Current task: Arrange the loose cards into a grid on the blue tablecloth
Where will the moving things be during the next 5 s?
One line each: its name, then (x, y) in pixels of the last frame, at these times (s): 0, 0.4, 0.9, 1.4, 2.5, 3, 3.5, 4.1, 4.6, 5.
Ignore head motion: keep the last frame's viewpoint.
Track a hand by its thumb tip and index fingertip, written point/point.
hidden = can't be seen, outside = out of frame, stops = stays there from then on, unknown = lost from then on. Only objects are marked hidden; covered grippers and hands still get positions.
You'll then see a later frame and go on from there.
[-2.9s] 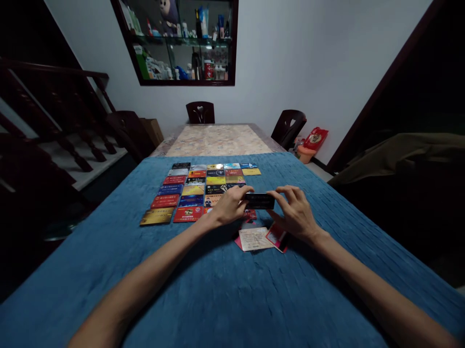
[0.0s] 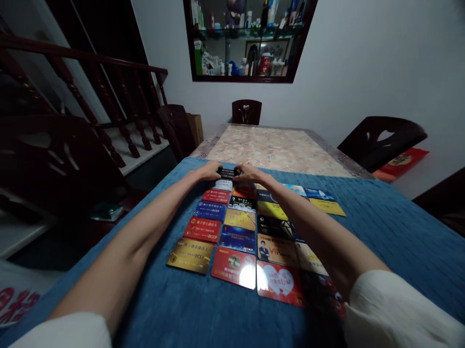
left hand: (218, 176)/(222, 174) (217, 178)/(221, 176) (217, 179)/(222, 176) (217, 178)/(223, 174) (249, 203)/(255, 207) (332, 285)/(339, 289) outside outside outside outside
right hand: (234, 179)/(234, 174) (233, 180)/(232, 176) (233, 181)/(231, 176) (232, 180)/(231, 175) (272, 197)/(263, 197) (338, 257)/(326, 254) (424, 327)/(408, 327) outside outside outside

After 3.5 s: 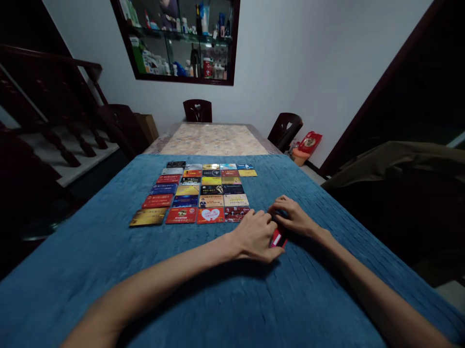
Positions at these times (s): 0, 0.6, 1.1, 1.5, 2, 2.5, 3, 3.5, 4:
red card with black magnetic stripe: (278, 238) (279, 229) (280, 228) (281, 227) (273, 217) (272, 215) (277, 215) (280, 217) (275, 210)
left hand: (283, 252)/(274, 234) (283, 254)/(274, 236) (277, 243)/(271, 233) (276, 238)/(270, 235) (259, 221)/(265, 223) (256, 220)/(264, 221) (263, 223)/(267, 221) (266, 229)/(269, 225) (260, 220)/(266, 219)
right hand: (272, 213)/(268, 217) (277, 227)/(270, 225) (283, 242)/(271, 226) (280, 236)/(274, 229) (283, 217)/(276, 216) (284, 217)/(276, 213) (284, 216)/(279, 216) (288, 217)/(282, 219) (287, 212)/(280, 203)

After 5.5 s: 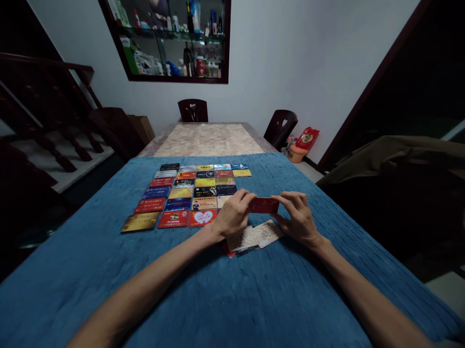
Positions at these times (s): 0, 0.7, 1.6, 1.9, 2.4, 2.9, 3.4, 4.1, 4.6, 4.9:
red card with black magnetic stripe: (264, 205) (264, 205) (254, 187) (251, 180) (246, 179) stops
left hand: (245, 210)/(258, 201) (254, 213)/(258, 200) (247, 193)/(248, 186) (244, 185)/(244, 180) (239, 183)/(238, 180) (240, 184)/(238, 184) (239, 183)/(239, 184) (247, 197)/(248, 195) (266, 240)/(259, 227) (266, 248)/(257, 232)
right hand: (274, 209)/(271, 196) (272, 212)/(268, 195) (260, 193)/(257, 182) (256, 186)/(253, 177) (251, 184)/(249, 178) (250, 185)/(249, 180) (250, 184)/(249, 181) (254, 187)/(250, 182) (265, 217)/(261, 212) (275, 244)/(263, 221)

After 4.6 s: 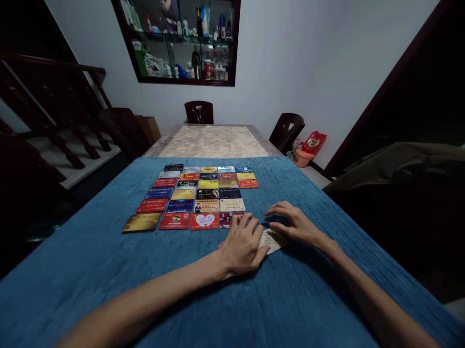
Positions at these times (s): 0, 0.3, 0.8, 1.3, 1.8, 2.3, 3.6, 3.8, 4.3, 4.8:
beige printed card: (272, 241) (272, 241) (268, 242) (270, 237) (268, 227) (265, 224) (261, 216) (259, 213) (246, 199) (238, 199)
left hand: (270, 248)/(263, 233) (270, 256)/(260, 239) (270, 260)/(261, 245) (263, 247)/(258, 244) (252, 231)/(259, 230) (249, 228)/(260, 221) (243, 217)/(254, 211) (242, 214)/(252, 208) (230, 205)/(241, 193) (226, 202)/(229, 199)
right hand: (270, 223)/(265, 217) (279, 252)/(267, 227) (274, 252)/(267, 234) (275, 244)/(268, 234) (276, 229)/(268, 227) (278, 227)/(271, 221) (271, 223)/(268, 208) (269, 219)/(265, 204) (254, 206)/(250, 189) (245, 205)/(241, 191)

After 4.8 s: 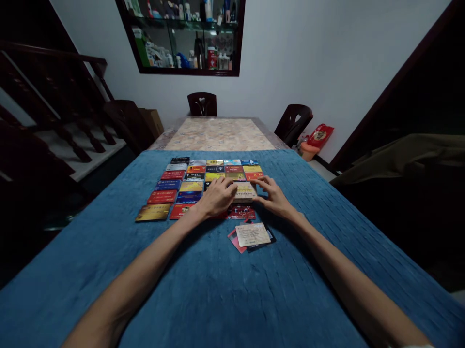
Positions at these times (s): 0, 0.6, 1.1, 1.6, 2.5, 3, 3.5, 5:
left hand: (233, 193)/(236, 190) (231, 199)/(231, 199) (231, 200)/(231, 201) (231, 200)/(232, 201) (239, 203)/(238, 202) (245, 217)/(245, 216) (249, 239)/(248, 231) (246, 248)/(248, 236)
right hand: (252, 197)/(248, 183) (248, 202)/(244, 193) (248, 201)/(245, 195) (249, 198)/(245, 195) (250, 195)/(246, 193) (254, 201)/(251, 201) (264, 227)/(259, 220) (262, 247)/(254, 231)

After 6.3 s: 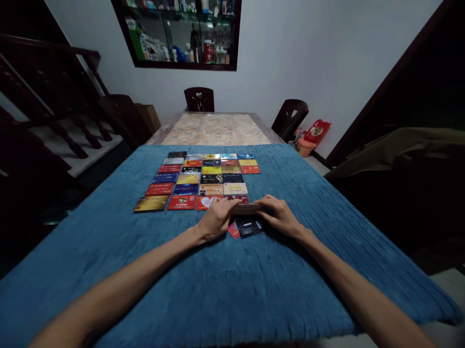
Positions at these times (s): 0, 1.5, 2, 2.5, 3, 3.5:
beige printed card: (246, 209) (259, 201) (253, 209) (249, 209) (249, 205) (249, 198)
left hand: (232, 213)/(243, 203) (248, 206)/(256, 192) (240, 210)/(244, 209) (236, 207)/(242, 206) (235, 205)/(241, 197) (236, 205)/(244, 191)
right hand: (258, 211)/(250, 209) (265, 202)/(263, 200) (262, 206)/(263, 198) (259, 212)/(251, 199) (260, 210)/(252, 195) (259, 204)/(254, 185)

